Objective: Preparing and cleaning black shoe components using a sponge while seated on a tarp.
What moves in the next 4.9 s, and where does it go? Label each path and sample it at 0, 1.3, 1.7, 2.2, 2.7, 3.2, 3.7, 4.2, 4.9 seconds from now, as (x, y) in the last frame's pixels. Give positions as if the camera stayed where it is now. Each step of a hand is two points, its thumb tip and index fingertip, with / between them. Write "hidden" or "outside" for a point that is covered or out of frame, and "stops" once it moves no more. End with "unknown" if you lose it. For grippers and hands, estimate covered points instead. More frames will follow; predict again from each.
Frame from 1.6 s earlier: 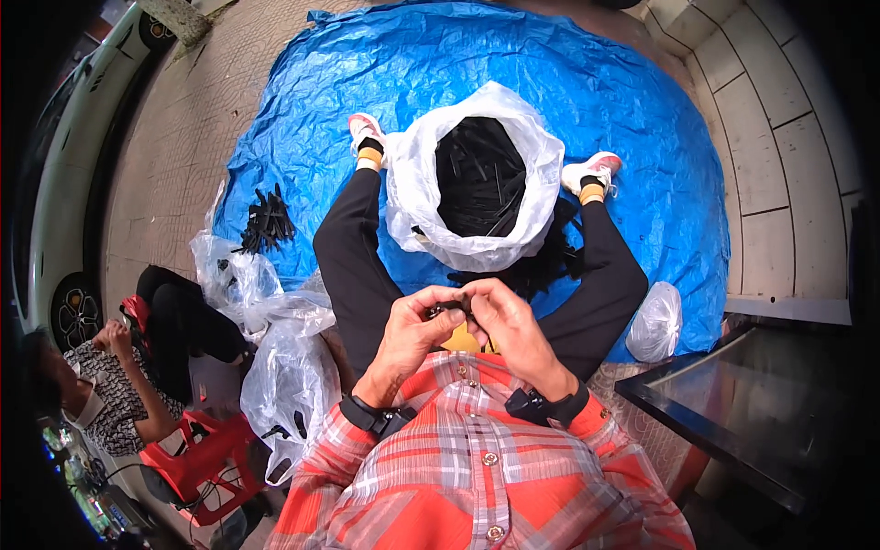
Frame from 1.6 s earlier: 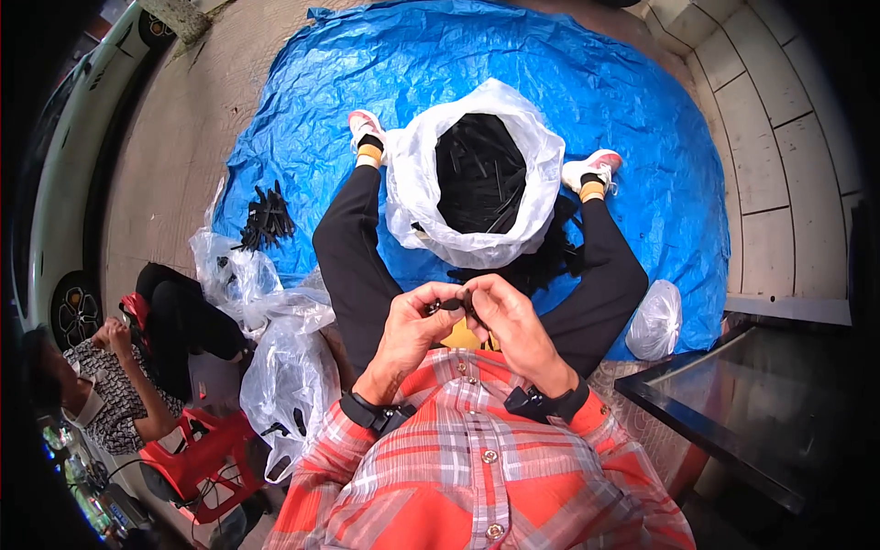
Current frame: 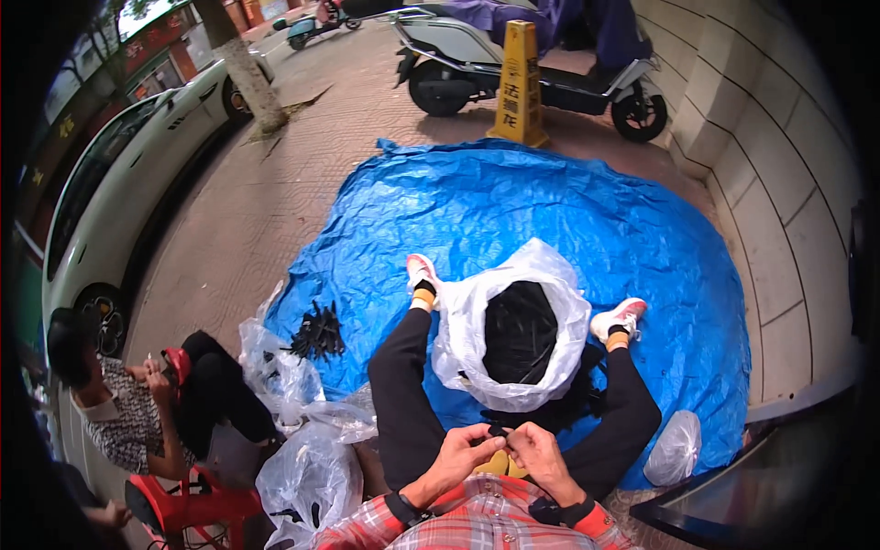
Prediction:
black webbing strap: hidden hidden (542, 351) (515, 414) (494, 429) (476, 436) (487, 423) (503, 416) (509, 422)
left hand: (502, 444)/(507, 436) (469, 436)/(477, 436) (467, 415)/(473, 407) (484, 414)/(489, 399) (487, 430)/(493, 417) (487, 446)/(486, 429) (496, 428)/(491, 419) stops
right hand: (505, 437)/(514, 443) (531, 329)/(541, 320) (539, 353)/(541, 334) (522, 429)/(517, 408) (509, 440)/(500, 431) (501, 439)/(497, 444) (483, 433)/(498, 423) (500, 409)/(502, 415) (507, 416)/(504, 427)

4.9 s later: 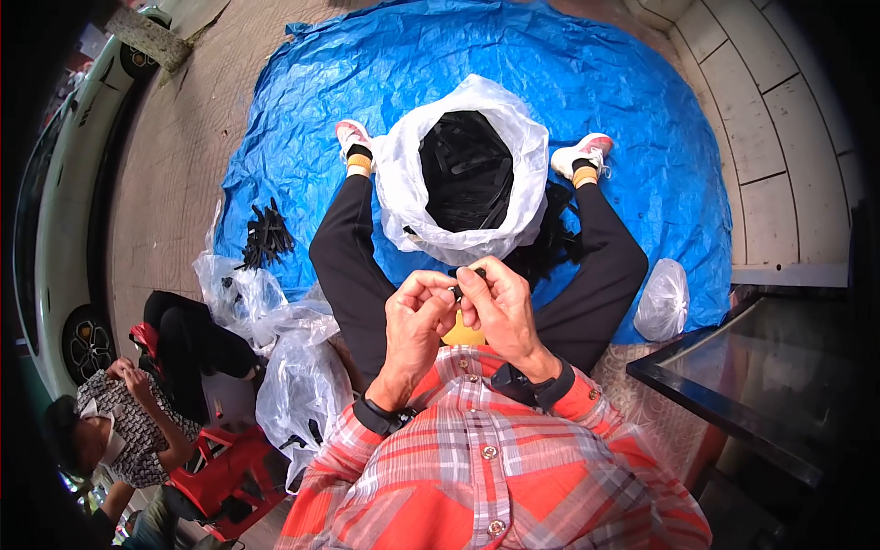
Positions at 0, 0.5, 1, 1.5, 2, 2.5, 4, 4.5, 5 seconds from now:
black webbing strap: (467, 282) (466, 286) (445, 290) (449, 305) (454, 280) (446, 284) (455, 295) (467, 279) (507, 277)
left hand: (450, 292)/(448, 286) (450, 296)/(446, 293) (447, 296)/(445, 281) (459, 312)/(467, 296) (458, 289)/(461, 285) (457, 297)/(464, 281) (465, 305)/(470, 294) (479, 297)/(472, 298) (485, 285)/(470, 283)
right hand: (462, 274)/(462, 288) (467, 273)/(464, 294) (453, 311)/(455, 297) (464, 302)/(474, 305) (474, 285)/(477, 298) (466, 288)/(457, 294) (471, 297)/(468, 312) (481, 267)/(476, 279) (491, 274)/(488, 273)

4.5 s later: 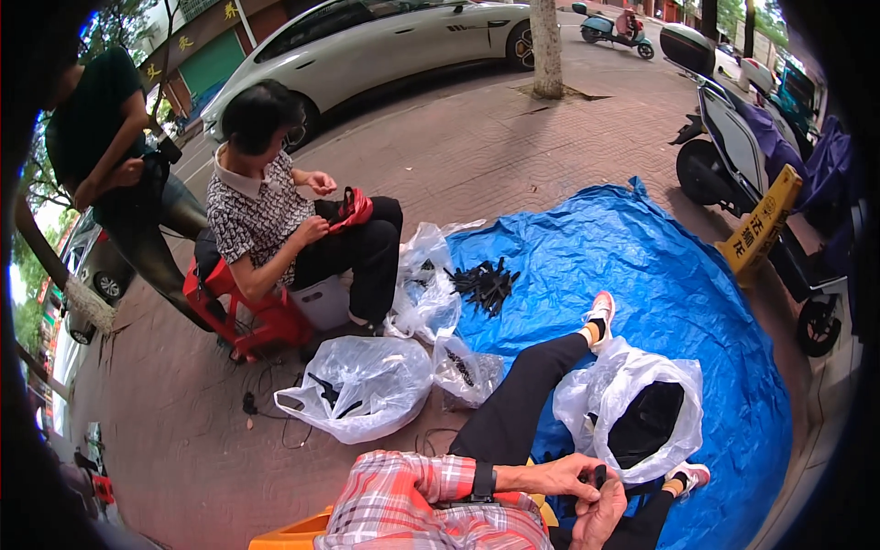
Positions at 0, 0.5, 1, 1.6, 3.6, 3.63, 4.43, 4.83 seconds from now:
black webbing strap: (600, 477) (601, 496) (602, 510) hidden hidden hidden hidden hidden
black webbing strap: hidden hidden hidden (646, 420) (577, 484) (578, 481) (593, 465) (592, 464)
left hand: (599, 493)/(591, 489) (604, 489)/(597, 480) (564, 491)/(573, 489) (558, 464)/(561, 467) (575, 491)/(586, 486) (575, 488)/(586, 482) (593, 470)/(596, 461) (600, 468)/(601, 463)
right hand: (610, 479)/(599, 482) (608, 487)/(604, 485) (594, 516)/(592, 515) (643, 436)/(651, 427) (583, 494)/(582, 488) (582, 494)/(581, 489) (597, 466)/(600, 470) (615, 461)/(608, 465)

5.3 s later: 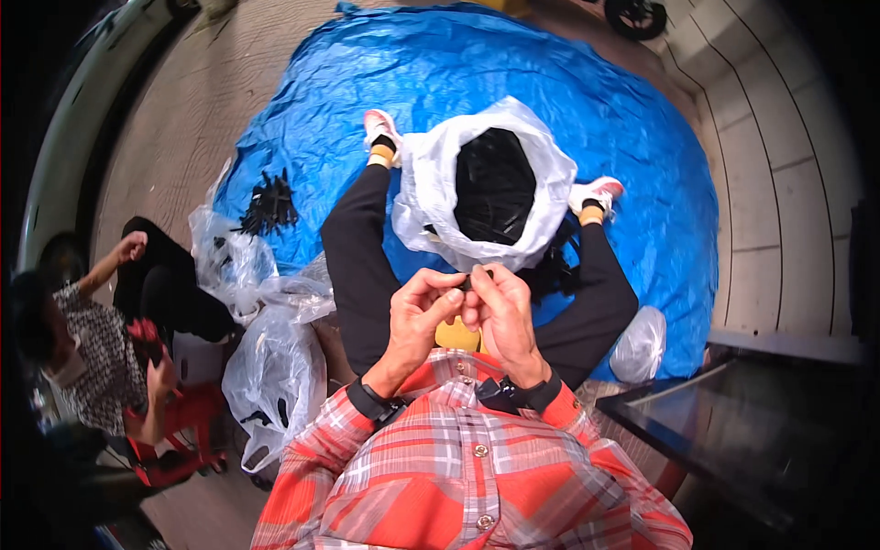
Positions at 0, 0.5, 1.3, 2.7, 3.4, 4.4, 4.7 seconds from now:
black webbing strap: (466, 283) (497, 293) (497, 296) (468, 299) (467, 308) (471, 305) (479, 307)
left hand: (460, 293)/(463, 278) (481, 293)/(490, 286) (484, 298)/(487, 292) (479, 324)/(482, 293) (482, 321)/(482, 303) (488, 325)/(484, 312) (487, 311)/(482, 314)
right hand: (481, 268)/(472, 281) (506, 282)/(498, 293) (504, 286)/(497, 296) (494, 308)/(482, 315) (495, 310)/(495, 307) (479, 309)/(491, 319) (491, 314)/(495, 321)

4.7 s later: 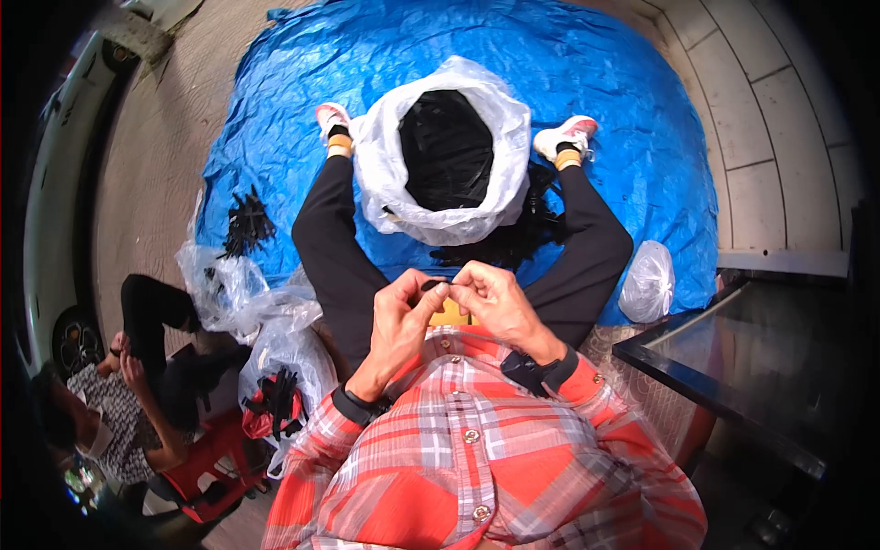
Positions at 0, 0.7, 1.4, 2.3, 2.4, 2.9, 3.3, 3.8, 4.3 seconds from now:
black webbing strap: hidden hidden (467, 190) (432, 186) stops
black webbing strap: hidden hidden hidden hidden (456, 133) (461, 252) (442, 281) (423, 289) (416, 300)
small metal buckle: hidden (405, 291) (411, 251) (414, 257) (414, 258) (416, 260) (406, 274) (428, 290) (434, 302)
left hand: (442, 287)/(440, 291) (404, 290)/(409, 281) (407, 256)/(413, 242) (368, 263)/(371, 251) (377, 253)/(380, 240) (410, 260)/(412, 243) (407, 277)/(412, 259) (423, 298)/(426, 276) (433, 310)/(432, 288)
right hand: (450, 289)/(457, 294) (484, 181)/(486, 175) (475, 176)/(474, 178) (447, 125)/(449, 115) (452, 135)/(454, 131) (463, 269)/(460, 247) (445, 294)/(447, 279) (433, 303)/(429, 289) (440, 302)/(438, 305)

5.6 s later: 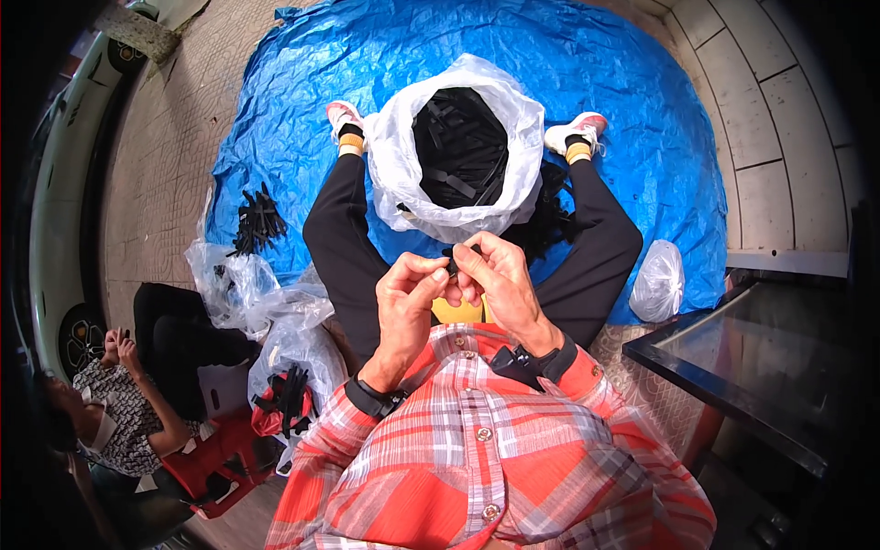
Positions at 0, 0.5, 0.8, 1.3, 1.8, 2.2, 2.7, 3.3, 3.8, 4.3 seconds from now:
black webbing strap: (459, 260) (464, 265) (465, 266) (467, 268) (457, 265) (452, 274) (439, 274) (444, 282) (448, 293) (448, 300)
small metal buckle: (451, 271) (459, 273) (459, 275) (460, 276) (455, 269) (456, 274) (458, 280) (464, 282) (469, 293) hidden
left hand: (443, 271)/(445, 264) (446, 271)/(457, 265) (450, 274)/(456, 267) (454, 278)/(457, 271) (457, 270)/(454, 255) (457, 282)/(460, 262) (460, 291)/(458, 264) (463, 293)/(457, 274) (471, 307)/(468, 286) (471, 319)/(474, 296)
right hand: (460, 248)/(460, 265) (470, 250)/(466, 265) (471, 249)/(466, 267) (470, 253)/(465, 269) (462, 284)/(467, 280) (460, 275)/(481, 270) (467, 275)/(461, 283) (476, 267)/(472, 277) (482, 296)/(479, 275) (467, 301)/(469, 287)

